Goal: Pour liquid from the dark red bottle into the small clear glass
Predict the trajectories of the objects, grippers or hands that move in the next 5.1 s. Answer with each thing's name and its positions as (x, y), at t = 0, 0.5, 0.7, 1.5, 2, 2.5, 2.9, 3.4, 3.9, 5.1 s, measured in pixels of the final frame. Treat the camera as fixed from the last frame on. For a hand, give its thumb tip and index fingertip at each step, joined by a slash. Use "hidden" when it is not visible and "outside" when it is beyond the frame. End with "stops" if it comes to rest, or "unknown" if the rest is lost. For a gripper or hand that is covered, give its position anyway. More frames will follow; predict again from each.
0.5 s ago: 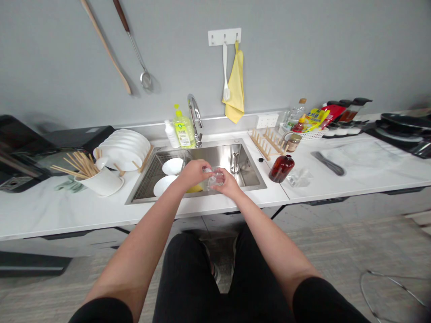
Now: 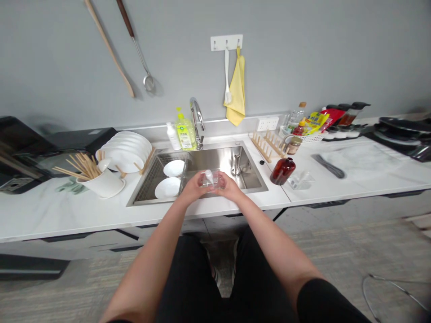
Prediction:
small clear square bottle: (211, 180) (135, 185) (113, 190) (114, 192) (113, 188) stops
white bottle cap: (209, 175) (128, 179) (106, 184) (108, 188) hidden hidden hidden hidden hidden hidden
small clear square bottle: (302, 181) (302, 181) (302, 181) (302, 181) (302, 181) (302, 181) (302, 181) (309, 185) (245, 186) (213, 181)
white bottle cap: hidden hidden hidden hidden hidden hidden hidden hidden (248, 177) (217, 173)
left hand: (215, 187)/(210, 171) (144, 185)/(124, 183) (127, 191)/(106, 194) (129, 193)/(108, 197) (179, 189)/(178, 190) (213, 189)/(212, 186) (212, 188)/(211, 184) (210, 187)/(210, 183) (230, 199)/(227, 177) (220, 186)/(211, 175)
right hand: (211, 192)/(213, 174) (213, 188)/(211, 183) (213, 188)/(211, 183) (213, 188)/(211, 184) (235, 181)/(232, 177) (258, 179)/(258, 178) (292, 177)/(314, 159) (299, 187)/(317, 177) (243, 195)/(244, 177) (218, 177)/(214, 173)

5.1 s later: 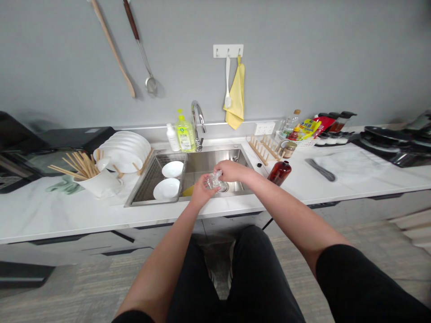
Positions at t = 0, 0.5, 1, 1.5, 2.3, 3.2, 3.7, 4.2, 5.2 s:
right hand: (219, 179)/(215, 175) (219, 179)/(215, 172) (217, 177)/(211, 176) (216, 176)/(214, 168) (214, 175)/(213, 168) (214, 175)/(215, 172) (220, 175)/(214, 174) (213, 172)/(219, 169) (225, 170)/(215, 170)

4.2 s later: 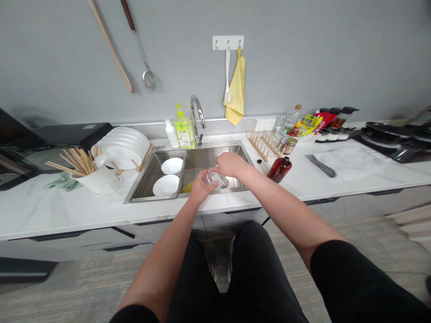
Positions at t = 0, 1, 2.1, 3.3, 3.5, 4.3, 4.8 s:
white bottle cap: (218, 166) (220, 163) (223, 158) (250, 166) (279, 170) (296, 173) (296, 173)
right hand: (212, 168)/(219, 166) (224, 166)/(215, 166) (227, 161)/(217, 160) (244, 175)/(247, 166) (267, 181)/(273, 173) (286, 174)/(288, 169) (285, 174)/(286, 171)

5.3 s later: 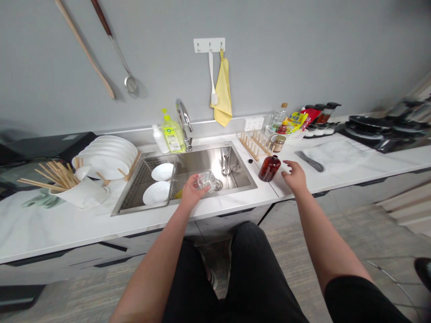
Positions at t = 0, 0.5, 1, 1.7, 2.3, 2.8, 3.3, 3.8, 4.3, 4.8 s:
small clear square bottle: (206, 181) (206, 181) (205, 181) (200, 177) (197, 178) (195, 179) (193, 179) stops
dark red bottle: (269, 169) (270, 167) (276, 155) (222, 171) (214, 179) (212, 180) stops
left hand: (210, 186)/(201, 177) (210, 186)/(201, 177) (210, 186)/(200, 177) (204, 182)/(194, 174) (200, 182)/(191, 172) (198, 184)/(190, 172) stops
right hand: (280, 172)/(282, 162) (260, 173)/(280, 155) (269, 159)/(281, 143) (216, 179)/(222, 163) (211, 189)/(213, 173) (210, 193)/(209, 175) (210, 192)/(208, 174) stops

